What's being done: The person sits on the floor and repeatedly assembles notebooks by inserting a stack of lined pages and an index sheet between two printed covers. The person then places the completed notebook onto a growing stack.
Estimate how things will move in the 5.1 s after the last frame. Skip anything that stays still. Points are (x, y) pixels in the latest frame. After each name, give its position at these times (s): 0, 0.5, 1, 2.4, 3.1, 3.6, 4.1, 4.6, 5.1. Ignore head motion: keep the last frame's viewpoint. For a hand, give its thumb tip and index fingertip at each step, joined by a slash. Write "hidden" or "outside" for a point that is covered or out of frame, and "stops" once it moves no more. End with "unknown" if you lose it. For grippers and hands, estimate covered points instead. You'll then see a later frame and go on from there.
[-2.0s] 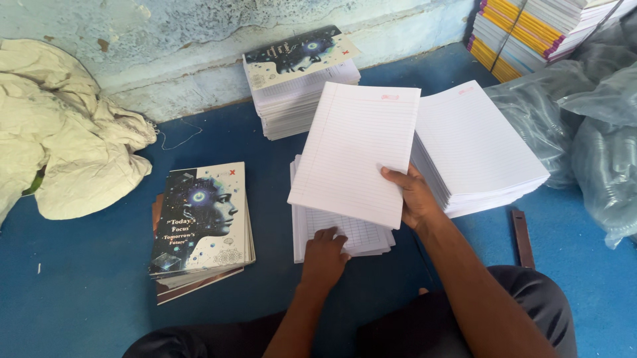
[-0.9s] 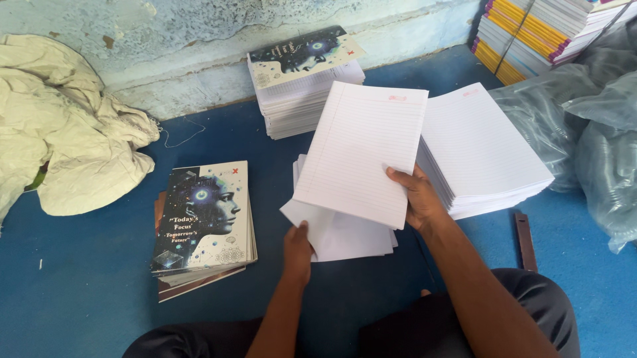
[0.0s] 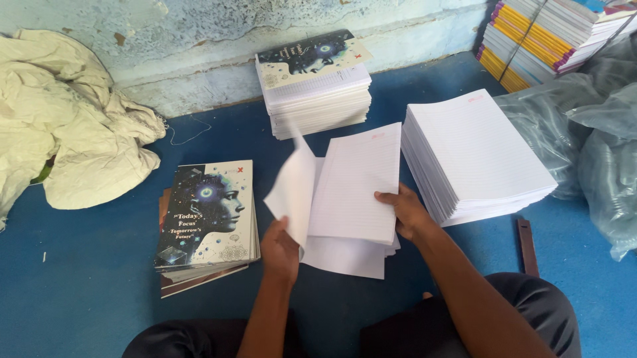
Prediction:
bundle of lined pages: (358, 185) (358, 146) (339, 119) hidden hidden hidden hidden hidden hidden
folded index sheet: (295, 191) (338, 205) (337, 198) (333, 184) (332, 188) (326, 195) (333, 189) (332, 186) (327, 191)
left hand: (282, 215)/(290, 212) (276, 210)/(283, 207) (285, 197)/(301, 197) (280, 184)/(296, 184) (295, 191)/(302, 192) (297, 200)/(303, 199) (306, 194)/(310, 194) (304, 194)/(310, 191) (295, 196)/(301, 193)
right hand: (376, 194)/(383, 184) (376, 193)/(373, 181) (367, 198)/(366, 174) (365, 198)/(361, 180) (363, 199)/(358, 186) (362, 195)/(358, 187) (352, 204)/(354, 197) (355, 202)/(359, 189) (356, 207)/(351, 194)

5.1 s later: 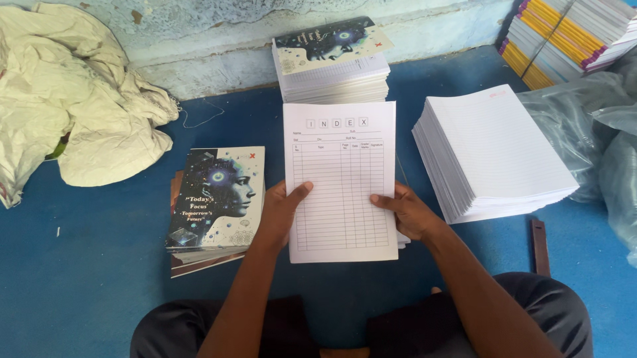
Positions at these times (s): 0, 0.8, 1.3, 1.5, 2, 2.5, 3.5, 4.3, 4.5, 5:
folded index sheet: (341, 181) (351, 178) (353, 179) (353, 178) (355, 180) (343, 180) (285, 176) (294, 155) (305, 148) hidden
printed notebook cover with a face: (218, 197) (218, 197) (239, 201) (242, 200) (235, 196) (218, 187) (201, 181) (228, 184) (233, 186) (254, 186)
left hand: (309, 184)/(315, 182) (251, 229)/(233, 211) (261, 255)/(258, 227) (265, 252)/(259, 230) (248, 221)/(246, 224) (241, 213)/(239, 215) (252, 214)/(222, 208) (207, 210)/(219, 206) (211, 207)/(218, 200) (226, 202)/(238, 194)
right hand: (370, 198)/(365, 185) (376, 191)/(373, 180) (378, 191)/(375, 181) (379, 191)/(375, 181) (379, 192)/(377, 182) (363, 192)/(363, 179) (296, 183)/(298, 173) (301, 187)/(299, 175) (306, 189)/(303, 175) (319, 192)/(314, 177)

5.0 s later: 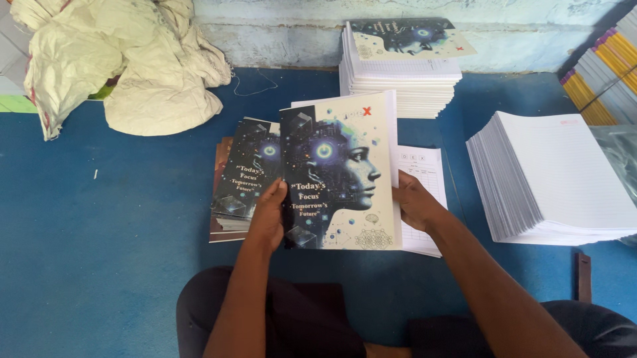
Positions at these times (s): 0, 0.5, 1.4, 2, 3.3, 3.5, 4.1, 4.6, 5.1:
printed notebook cover with a face: (336, 171) (340, 176) (343, 175) (337, 177) (364, 146) (385, 92) (426, 5) (418, 19) (409, 40)
left hand: (284, 181)/(293, 176) (287, 182)/(295, 177) (295, 183)/(305, 182) (294, 186)/(304, 185) (267, 170)/(298, 177) (277, 173)/(305, 181) (294, 180)/(316, 191) stops
right hand: (378, 190)/(371, 173) (377, 196)/(370, 175) (375, 191)/(368, 185) (370, 181)/(363, 170) (407, 158)/(401, 145) (421, 114)/(416, 107) (437, 33)/(436, 31) (421, 44)/(423, 44) (409, 63)/(410, 67)

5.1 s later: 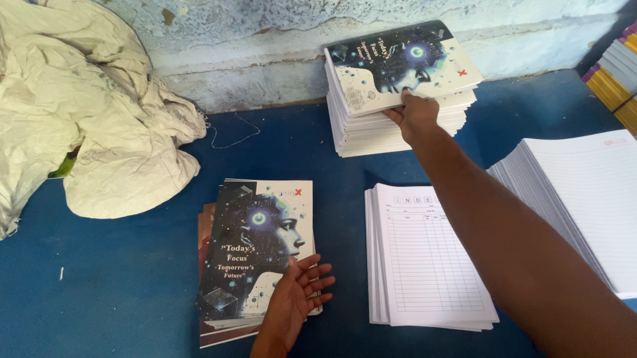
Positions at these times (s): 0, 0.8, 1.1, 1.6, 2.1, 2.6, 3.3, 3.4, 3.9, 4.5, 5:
bundle of lined pages: (599, 199) (599, 199) (599, 199) (599, 199) (599, 199) (599, 199) (599, 199) (599, 199) (606, 201) (620, 200) (554, 206)
left hand: (289, 256)/(321, 260) (299, 259)/(317, 258) (298, 260)/(315, 257) (303, 267)/(313, 260) (306, 276)/(308, 264) (312, 289)/(309, 297) (316, 294)/(311, 295) (316, 295)/(311, 296) (324, 298)/(317, 299) (323, 297)/(320, 290) (361, 301)/(361, 289)
right hand: (404, 90)/(406, 93) (439, 77)/(419, 108) (461, 103)/(434, 127) (451, 199)/(442, 210) (466, 275)/(464, 274) (523, 253)/(521, 246) outside outside outside outside outside

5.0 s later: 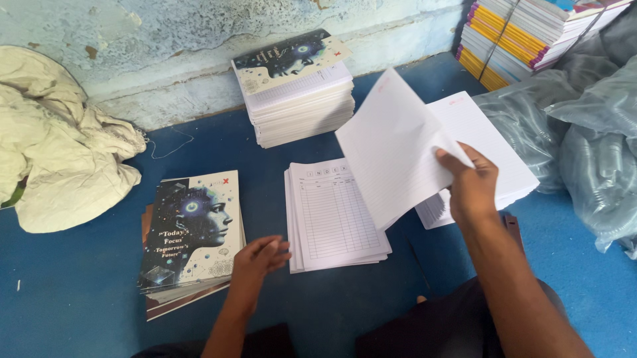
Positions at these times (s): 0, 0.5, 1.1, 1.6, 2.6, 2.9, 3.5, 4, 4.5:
bundle of lined pages: (400, 147) (361, 168) (317, 161) (334, 170) (357, 170) (363, 167) (364, 166) (367, 163) (369, 163)
folded index sheet: (336, 213) (336, 213) (336, 213) (336, 213) (336, 213) (336, 213) (336, 213) (334, 228) (332, 227)
left hand: (273, 243)/(279, 239) (342, 177)/(334, 178) (323, 173)/(326, 164) (319, 177)/(324, 165) (290, 187)/(305, 191) (342, 242)/(333, 226) (326, 260)/(322, 245) (322, 243)/(317, 247) (314, 234)/(316, 234)
right hand: (439, 152)/(441, 143) (390, 177)/(387, 166) (338, 222)/(340, 199) (373, 180)/(373, 184) (378, 183)/(384, 172) (383, 179)/(389, 170) (383, 179)/(389, 171) (385, 176)/(394, 170) (386, 176)/(396, 167)

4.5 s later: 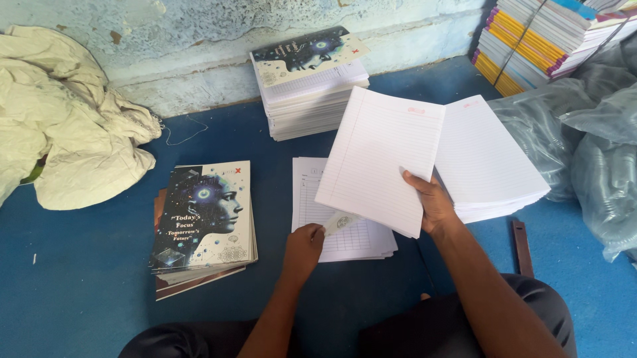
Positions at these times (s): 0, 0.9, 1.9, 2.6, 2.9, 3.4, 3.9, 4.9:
bundle of lined pages: (381, 160) (384, 160) (370, 184) (350, 135) (344, 124) hidden hidden hidden
folded index sheet: (340, 223) (305, 204) (322, 202) (334, 207) (331, 199) (327, 194) (324, 194) (316, 205)
left hand: (322, 229)/(324, 229) (287, 215)/(296, 224) (260, 217)/(291, 225) (293, 205)/(305, 204) (292, 199)/(305, 198) (291, 193)/(305, 192) (290, 191)/(303, 192) (310, 207)/(313, 203)
right hand: (399, 175)/(408, 165) (401, 175)/(410, 164) (375, 198)/(384, 186) (371, 204)/(369, 187) (368, 205)/(364, 188) (368, 204)/(362, 188) (366, 206)/(360, 189) (362, 202)/(354, 198)

